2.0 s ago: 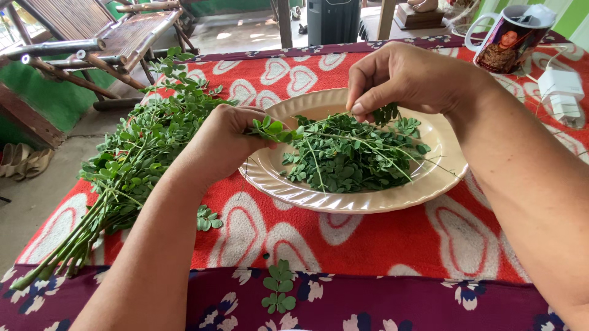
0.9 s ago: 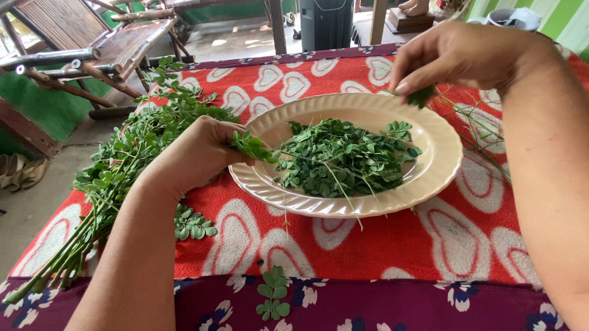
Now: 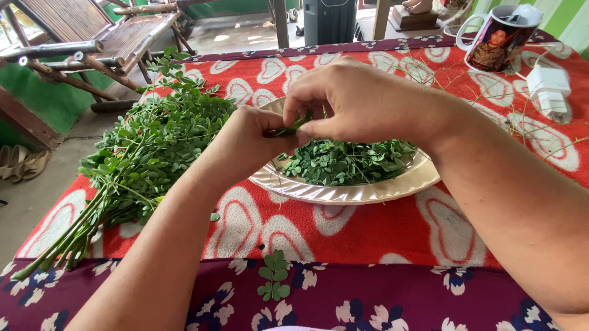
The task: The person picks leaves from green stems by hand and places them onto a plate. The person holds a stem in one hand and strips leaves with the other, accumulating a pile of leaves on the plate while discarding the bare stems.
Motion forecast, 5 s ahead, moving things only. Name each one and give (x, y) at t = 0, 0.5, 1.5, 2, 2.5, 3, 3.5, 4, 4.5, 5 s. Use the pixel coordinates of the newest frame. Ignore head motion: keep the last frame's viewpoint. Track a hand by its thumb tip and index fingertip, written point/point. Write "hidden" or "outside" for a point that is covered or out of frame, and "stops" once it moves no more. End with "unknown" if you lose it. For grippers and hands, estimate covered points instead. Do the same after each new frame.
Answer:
green moringa stem: (293, 129) (309, 120) (310, 134) (293, 75) (319, 90) (330, 94) (325, 91) (283, 85) (279, 110) (453, 134)
left hand: (299, 145)/(297, 143) (301, 134)/(298, 127) (288, 134)/(283, 131) (279, 114)/(274, 110) (317, 124)/(307, 122) (321, 130)/(316, 128) (309, 123)/(304, 122) (269, 105)/(269, 104) (276, 93)/(279, 91) (272, 99)/(268, 86)
right hand: (302, 136)/(295, 123) (315, 113)/(314, 110) (340, 143)/(343, 138) (353, 120)/(353, 108) (336, 127)/(338, 98) (330, 132)/(334, 122) (329, 132)/(336, 124) (354, 109)/(354, 106) (337, 121)/(331, 121) (397, 89)/(392, 96)

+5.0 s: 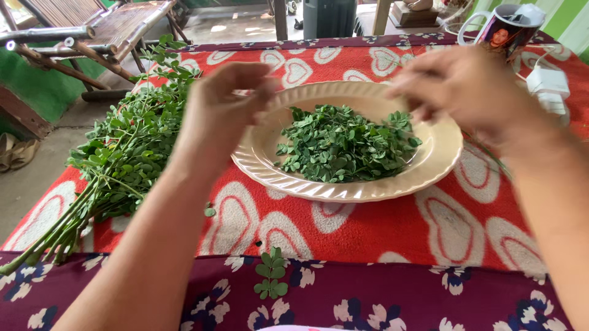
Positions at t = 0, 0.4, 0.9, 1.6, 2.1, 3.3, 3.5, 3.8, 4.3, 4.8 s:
green moringa stem: (465, 129) (521, 156) stops
green moringa stem: (145, 120) (151, 115) (158, 122) (245, 77) (321, 88) (271, 54) (251, 66) (285, 82) (305, 86) (326, 95)
left hand: (273, 89)/(268, 76) (158, 115)/(149, 106) (139, 118)/(122, 119) (223, 64)/(223, 49) (310, 122)/(299, 103) (258, 68)/(260, 81) (246, 55)/(254, 66) (278, 78)/(296, 80) (290, 82)/(315, 82) (331, 130)/(331, 134)
right hand: (402, 83)/(396, 90) (481, 107)/(500, 103) (417, 91)/(423, 82) (374, 101)/(370, 97) (336, 144)/(334, 128) (381, 73)/(371, 78) (356, 101)/(348, 100) (334, 126)/(312, 117) (326, 133)/(325, 139) (336, 126)/(333, 130)

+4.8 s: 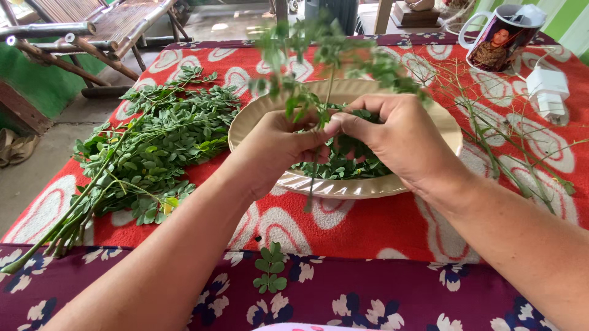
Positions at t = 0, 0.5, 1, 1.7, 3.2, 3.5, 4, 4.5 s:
green moringa stem: (329, 87) (329, 74) (298, 61) (261, 57) (301, 67) (309, 67) (319, 79) (304, 75)
left hand: (333, 125)/(333, 129) (316, 109)/(328, 109) (290, 90)/(301, 97) (256, 79)/(266, 83) (267, 75)/(272, 89) (295, 93)/(285, 114) (312, 96)/(301, 120) (293, 90)/(298, 98)
right hand: (338, 120)/(335, 125) (341, 116)/(343, 113) (348, 110)/(350, 106) (377, 76)/(376, 77) (371, 87)/(360, 93) (367, 84)/(360, 91) (351, 91)/(337, 86) (354, 101)/(353, 93)

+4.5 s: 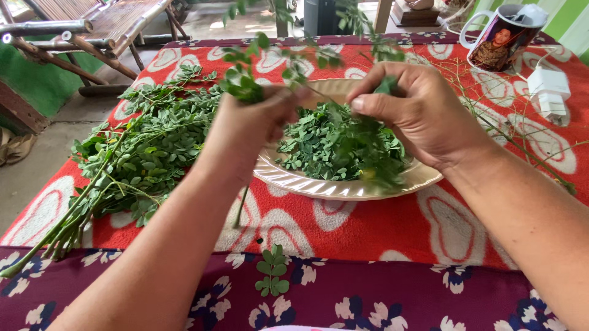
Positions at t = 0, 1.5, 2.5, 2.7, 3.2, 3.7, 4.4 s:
green moringa stem: (308, 78) (310, 83) (291, 88) (294, 98) (307, 124) (311, 118) (316, 94)
left hand: (297, 94)/(302, 101) (305, 93)/(311, 106) (264, 100)/(268, 107) (274, 113)/(268, 119) (293, 155)/(280, 155) (307, 155)/(296, 159) (302, 104)/(302, 122)
right hand: (359, 104)/(358, 96) (342, 108)/(348, 102) (392, 137)/(383, 127) (392, 147)/(387, 136) (334, 180)/(322, 158) (343, 159)/(336, 157) (355, 133)/(345, 129)

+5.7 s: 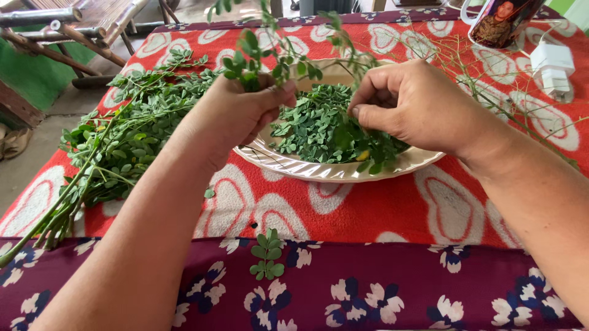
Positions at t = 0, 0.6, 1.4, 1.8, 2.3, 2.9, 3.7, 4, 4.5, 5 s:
green moringa stem: (299, 75) (297, 67) (250, 6) (266, 23) (300, 42) (289, 91) (281, 70) (281, 69) (281, 62) (285, 71)
left hand: (293, 84)/(289, 104) (283, 77)/(286, 98) (229, 24)/(245, 49) (257, 36)/(269, 60) (289, 52)/(298, 78) (294, 108)/(299, 121) (261, 93)/(262, 102) (265, 90)/(262, 99) (269, 78)/(266, 93) (273, 92)/(268, 104)
right hand: (356, 118)/(353, 110) (363, 105)/(362, 100) (397, 33)/(393, 37) (356, 65)/(341, 71) (358, 58)/(356, 64) (346, 102)/(345, 106) (386, 80)/(379, 83) (384, 93)/(372, 81) (343, 106)/(340, 104) (363, 103)/(358, 99)

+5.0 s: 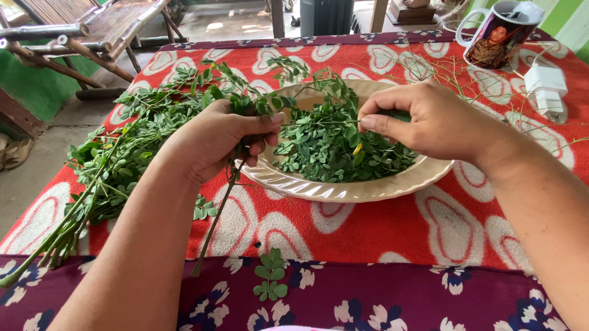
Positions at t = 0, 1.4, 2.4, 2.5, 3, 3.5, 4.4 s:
green moringa stem: (290, 97) (260, 83) (283, 98) (278, 96) (287, 102) (292, 108) (287, 102)
left hand: (278, 116)/(274, 127) (247, 101)/(245, 112) (267, 115)/(262, 122) (258, 120)/(252, 124) (281, 124)/(270, 137) (293, 125)/(287, 134) (277, 117)/(267, 123)
right hand: (365, 127)/(360, 122) (361, 107)/(357, 96) (366, 135)/(370, 149) (375, 139)/(379, 149) (367, 93)/(359, 88) (346, 114)/(349, 108) (357, 116)/(359, 109)

